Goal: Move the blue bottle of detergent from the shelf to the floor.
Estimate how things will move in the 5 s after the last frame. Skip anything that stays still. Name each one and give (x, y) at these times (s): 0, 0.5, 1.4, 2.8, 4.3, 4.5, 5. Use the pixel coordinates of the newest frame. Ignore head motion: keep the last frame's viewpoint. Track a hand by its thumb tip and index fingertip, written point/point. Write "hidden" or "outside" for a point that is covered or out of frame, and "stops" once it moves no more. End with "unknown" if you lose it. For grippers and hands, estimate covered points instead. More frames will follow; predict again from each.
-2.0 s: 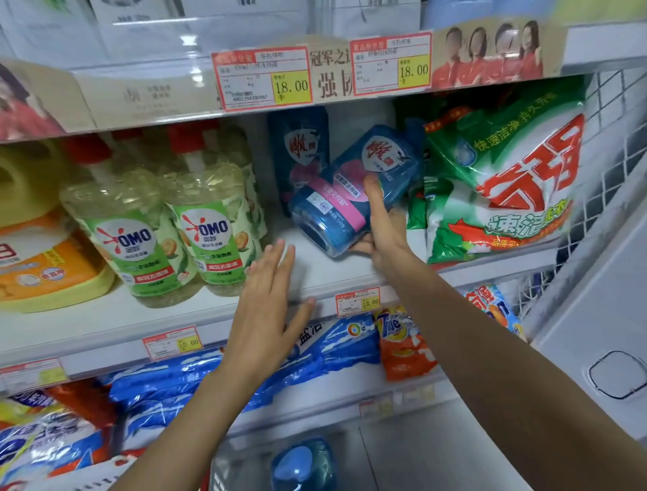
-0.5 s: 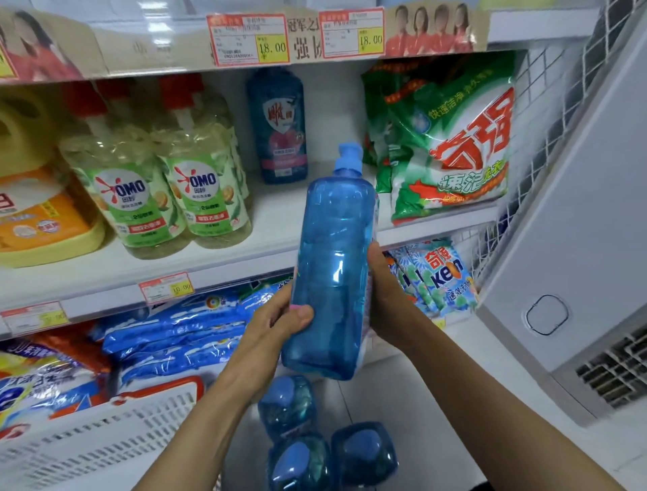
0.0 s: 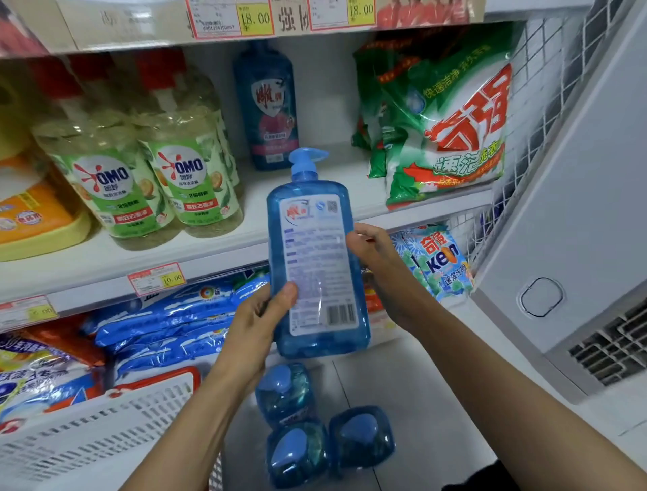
blue pump bottle of detergent: (316, 265) (319, 281) (333, 265) (337, 95) (341, 114) stops
blue pump bottle of detergent: (267, 106) (267, 106) (267, 106) (267, 106) (273, 146) (270, 154) (315, 272)
left hand: (303, 284)/(314, 286) (336, 297)/(318, 274) (349, 279)/(322, 266) (250, 171)/(241, 132) (246, 209)/(236, 168) (263, 203)/(230, 163) (287, 289)/(288, 276)
right hand: (338, 235)/(340, 237) (315, 259)/(329, 237) (317, 234)/(345, 219) (299, 118)/(358, 86) (264, 134)/(289, 151) (280, 144)/(285, 162) (324, 256)/(312, 253)

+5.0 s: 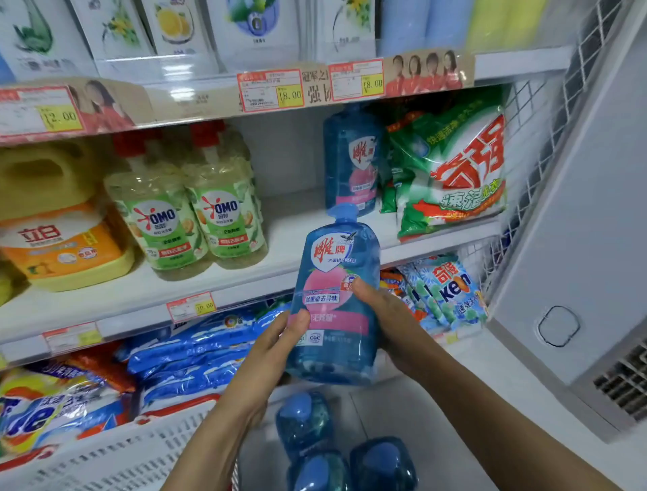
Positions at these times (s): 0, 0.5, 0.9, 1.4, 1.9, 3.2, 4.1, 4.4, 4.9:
blue pump bottle of detergent: (337, 299) (324, 298) (345, 315) (348, 316) (321, 337) (310, 209) (305, 174) (297, 165) (294, 162)
left hand: (314, 313)/(312, 303) (325, 346)/(325, 319) (337, 336)/(331, 316) (334, 333)/(308, 296) (326, 355)/(307, 319) (302, 206)/(303, 210) (307, 189)/(284, 173) (315, 182)/(269, 164) (308, 195)/(276, 175)
right hand: (346, 283)/(333, 282) (353, 281)/(349, 283) (338, 312)/(352, 292) (347, 291)/(350, 290) (342, 299)/(342, 277) (348, 179)/(363, 173) (341, 177)/(376, 160) (338, 177)/(377, 159) (330, 182)/(369, 158)

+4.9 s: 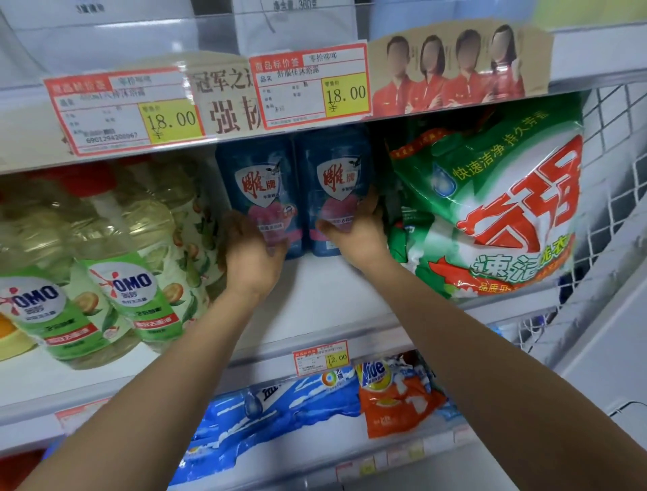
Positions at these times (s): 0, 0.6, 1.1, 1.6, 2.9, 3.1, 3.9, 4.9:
blue pump bottle of detergent: (336, 187) (343, 172) stops
blue pump bottle of detergent: (261, 197) (246, 195) (246, 195) (246, 195) (246, 195) hidden hidden hidden
blue pump bottle of detergent: hidden outside outside outside (282, 228) (271, 219) (263, 210) (261, 193)
left hand: (283, 239)/(242, 212) outside outside outside/(210, 485) (273, 216)/(251, 184) (270, 234)/(244, 220) (267, 261)/(246, 232) outside
right hand: (314, 222)/(371, 188) outside outside (214, 482)/(233, 400) (285, 203)/(316, 147) (261, 204)/(286, 139) (265, 228)/(298, 164) outside

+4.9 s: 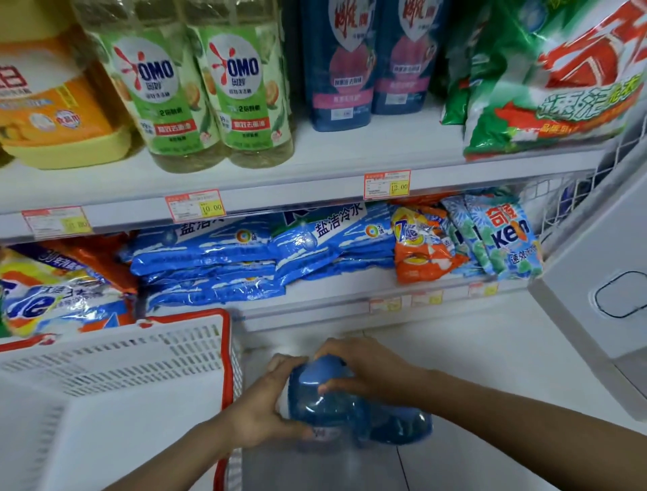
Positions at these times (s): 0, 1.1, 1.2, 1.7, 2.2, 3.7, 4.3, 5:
blue pump bottle of detergent: (409, 49) (409, 49) (409, 49) (409, 49) (409, 49) (414, 46) (410, 35) (410, 35)
blue pump bottle of detergent: (322, 398) (442, 44) (429, 45) (440, 49) (362, 61) (346, 60) stops
blue pump bottle of detergent: (396, 422) (396, 422) (396, 422) (396, 422) (396, 422) (396, 422) (396, 422) (407, 313)
left hand: (320, 436)/(313, 360) (465, 82)/outside (447, 73)/outside (463, 22)/outside (375, 16)/outside (380, 95)/(302, 18) (367, 450)/(372, 380) (396, 358)/(378, 296)
right hand: (315, 388)/(313, 360) (418, 113)/(479, 24) (414, 105)/outside (438, 75)/(485, 0) (375, 43)/outside (398, 68)/(431, 57) (418, 449)/(382, 377) (418, 319)/(432, 244)

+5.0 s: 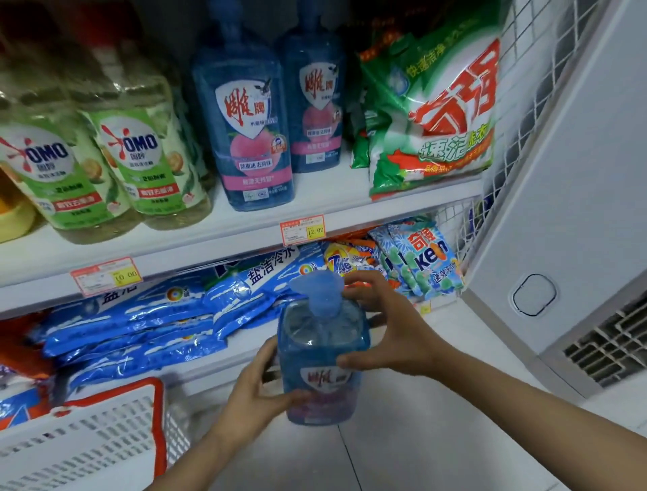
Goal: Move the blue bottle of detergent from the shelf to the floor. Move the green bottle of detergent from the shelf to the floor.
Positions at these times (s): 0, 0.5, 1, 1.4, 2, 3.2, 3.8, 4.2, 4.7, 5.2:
blue pump bottle of detergent: (322, 354) (366, 153) (383, 127) (381, 112) (350, 118) (334, 115) stops
green OMO bottle with red cap: (142, 137) (142, 137) (142, 137) (142, 137) (142, 137) (142, 137) (144, 145) (134, 131) (146, 182) (182, 207)
green OMO bottle with red cap: (56, 157) (56, 157) (56, 157) (56, 157) (56, 157) (56, 157) (38, 147) (38, 148) (24, 156) (14, 187)
left hand: (320, 401)/(303, 339) (368, 209)/(318, 115) (356, 147)/(330, 98) (354, 141)/(332, 98) (273, 139)/(205, 126) (263, 136)/(215, 119) (84, 178)/(9, 112) (68, 160)/outside (51, 139)/outside (11, 154)/(10, 159)
right hand: (338, 357)/(341, 283) (355, 208)/(404, 140) (406, 119)/(420, 109) (390, 107)/(414, 86) (362, 91)/(377, 74) (323, 106)/(368, 64) (95, 133)/(167, 124) (90, 91)/(166, 105) (127, 120)/(163, 148) (178, 148)/(193, 169)

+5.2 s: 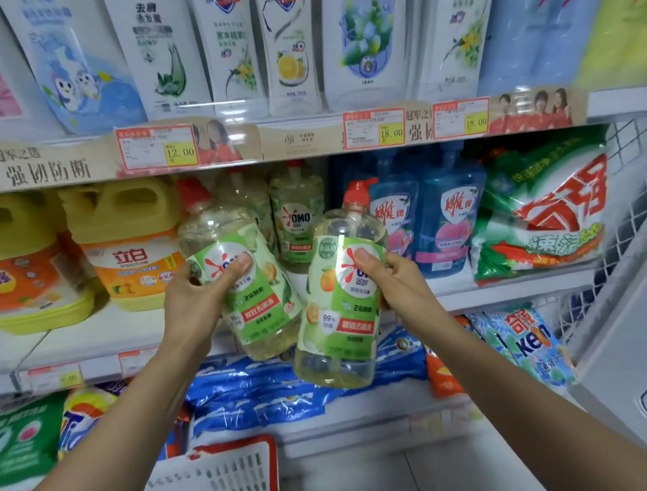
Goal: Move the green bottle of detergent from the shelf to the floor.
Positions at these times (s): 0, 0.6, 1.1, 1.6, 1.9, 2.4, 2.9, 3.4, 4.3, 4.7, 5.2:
green OMO bottle with red cap: (343, 296) (442, 425) (432, 485) (436, 485) (441, 433) (438, 393) (402, 396) (407, 411) (431, 433) (444, 455) outside
green OMO bottle with red cap: (241, 278) (370, 455) outside outside outside outside outside outside outside outside outside
left hand: (250, 259)/(232, 255) (395, 471)/(352, 438) outside outside outside/(369, 448) (457, 451)/(434, 421) (432, 439)/(402, 403) (430, 455)/(397, 405) (449, 481)/(400, 414) outside/(409, 433) outside
right hand: (356, 257)/(350, 265) (440, 434)/(450, 392) outside/(442, 457) outside/(442, 447) (454, 431)/(444, 390) (456, 367)/(417, 361) (444, 361)/(442, 353) (436, 370)/(422, 341) (455, 337)/(435, 352) (440, 393)/(448, 411) outside

